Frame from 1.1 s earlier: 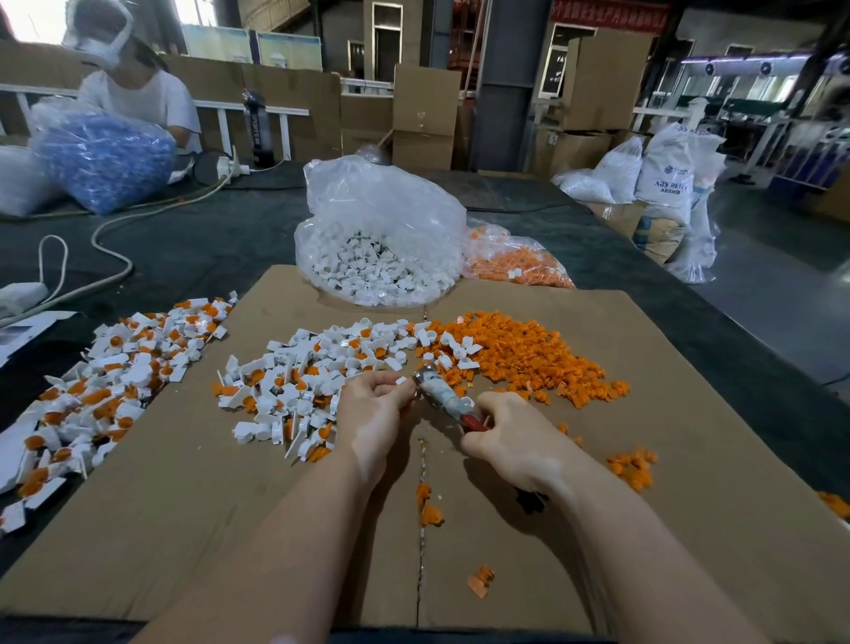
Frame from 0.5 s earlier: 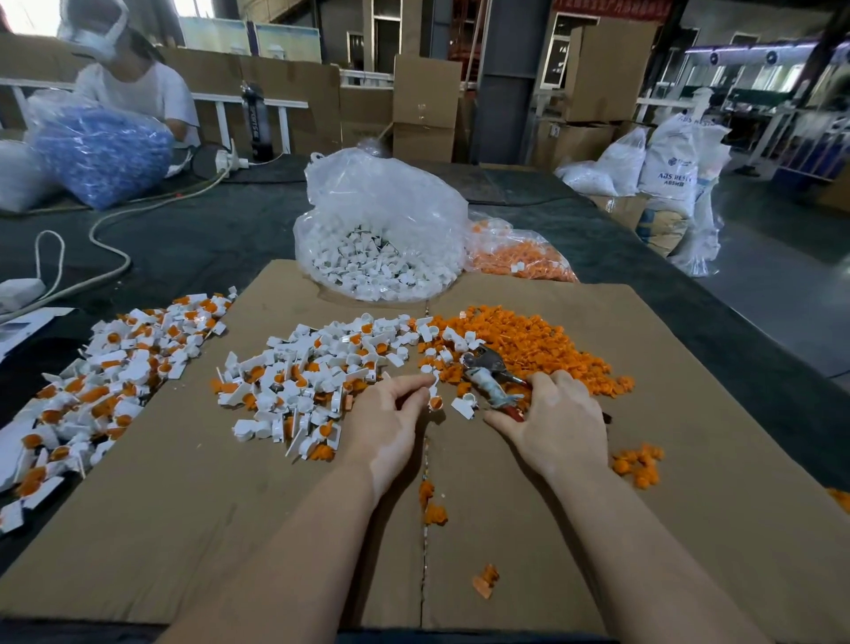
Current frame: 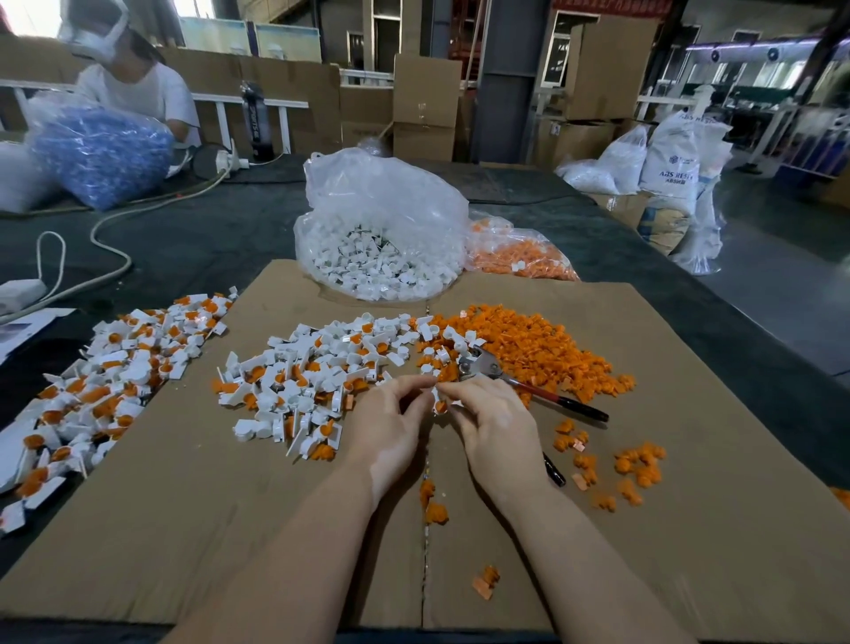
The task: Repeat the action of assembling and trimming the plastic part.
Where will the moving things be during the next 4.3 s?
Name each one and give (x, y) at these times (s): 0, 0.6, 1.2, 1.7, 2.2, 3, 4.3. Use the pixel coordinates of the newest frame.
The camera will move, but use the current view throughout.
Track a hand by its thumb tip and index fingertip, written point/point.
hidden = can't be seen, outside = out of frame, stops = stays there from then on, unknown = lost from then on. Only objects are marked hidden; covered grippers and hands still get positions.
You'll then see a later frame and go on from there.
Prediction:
left hand: (430, 388)/(439, 374) (452, 416)/(453, 384) (451, 416)/(453, 382) (454, 417)/(452, 388) (455, 415)/(451, 388) (452, 414)/(451, 385) (413, 394)/(403, 367)
right hand: (450, 408)/(439, 386) (459, 409)/(448, 392) (460, 410)/(449, 394) (450, 416)/(450, 415) (450, 418)/(450, 416) (451, 416)/(447, 411) (471, 408)/(461, 399)

